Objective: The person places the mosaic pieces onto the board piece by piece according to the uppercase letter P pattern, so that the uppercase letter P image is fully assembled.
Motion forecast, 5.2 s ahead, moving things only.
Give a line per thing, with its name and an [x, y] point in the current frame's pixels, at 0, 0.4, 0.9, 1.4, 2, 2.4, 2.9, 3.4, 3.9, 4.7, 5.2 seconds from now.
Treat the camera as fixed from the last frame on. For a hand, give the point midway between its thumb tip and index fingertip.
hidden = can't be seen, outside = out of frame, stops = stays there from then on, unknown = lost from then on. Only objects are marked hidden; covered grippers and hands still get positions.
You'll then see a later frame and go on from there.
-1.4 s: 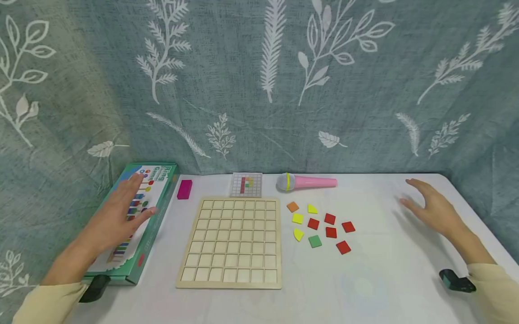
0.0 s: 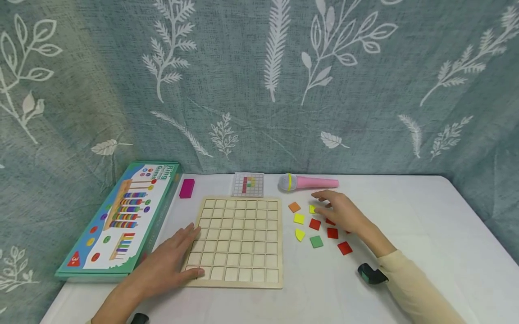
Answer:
yellow quarter-circle tile: [312, 210] [311, 208] [312, 208] [300, 209] [272, 212] [255, 214] [250, 216] stops
orange square tile: [294, 207] [294, 207] [294, 207] [294, 207] [294, 207] [294, 207] [294, 207] [294, 207] [294, 207] [295, 207] [278, 205]
right hand: [302, 202] [297, 206] [295, 206] [282, 201] [255, 204] [240, 205] [235, 207] [239, 204] [273, 195] [280, 203] [263, 201]

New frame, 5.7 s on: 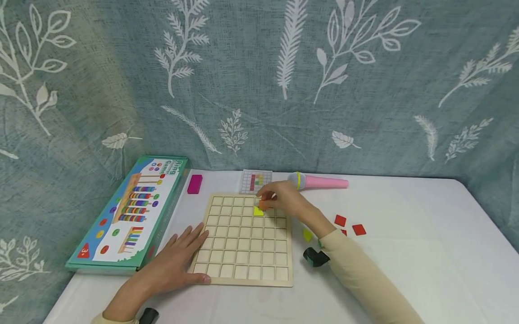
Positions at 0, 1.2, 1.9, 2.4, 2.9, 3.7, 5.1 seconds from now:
orange square tile: [264, 205] [247, 211] stops
red square tile: [323, 225] [323, 225] [323, 225] [323, 225] [324, 223] [299, 217] [238, 207]
right hand: [249, 200] [236, 204] [275, 203] [304, 216] [307, 221] [285, 210] [225, 201]

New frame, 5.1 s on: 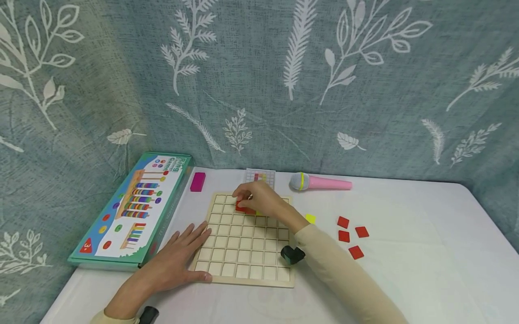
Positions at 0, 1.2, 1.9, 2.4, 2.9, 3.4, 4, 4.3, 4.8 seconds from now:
red square tile: [343, 222] [343, 222] [343, 222] [343, 222] [343, 223] [340, 225] [332, 219] [318, 215] [295, 213]
right hand: [227, 200] [228, 201] [273, 199] [312, 208] [328, 218] [325, 219] [315, 214] [302, 210] [280, 208]

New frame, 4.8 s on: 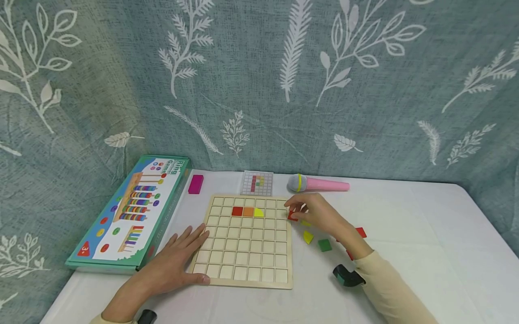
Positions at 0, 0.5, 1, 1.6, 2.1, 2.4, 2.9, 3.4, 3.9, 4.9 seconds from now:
red square tile: [293, 215] [268, 220] [243, 223] [234, 221] stops
right hand: [278, 210] [253, 214] [228, 217] [220, 215] [221, 216] [221, 217] [230, 216] [278, 216] [325, 223] [343, 229]

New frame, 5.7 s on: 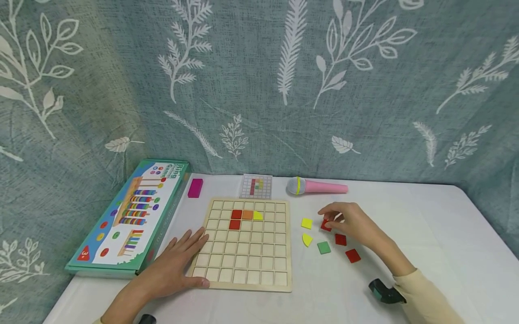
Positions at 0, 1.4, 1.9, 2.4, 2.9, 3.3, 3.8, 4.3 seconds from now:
red square tile: [327, 225] [238, 231] [232, 235] stops
right hand: [311, 218] [223, 224] [219, 229] [221, 228] [249, 220] [284, 218] [317, 225] [324, 234]

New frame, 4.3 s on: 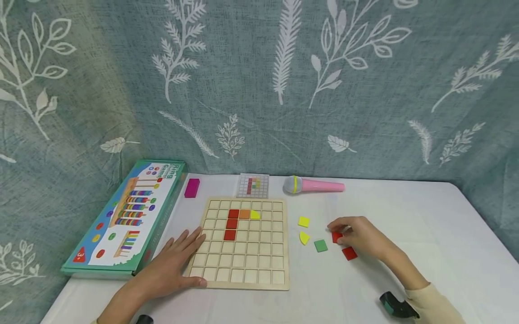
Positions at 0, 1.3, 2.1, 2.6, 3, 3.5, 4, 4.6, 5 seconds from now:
red square tile: [337, 237] [309, 234] [255, 240] [228, 244] stops
right hand: [320, 233] [294, 228] [242, 232] [215, 236] [215, 238] [216, 238] [254, 226] [311, 231] [330, 244]

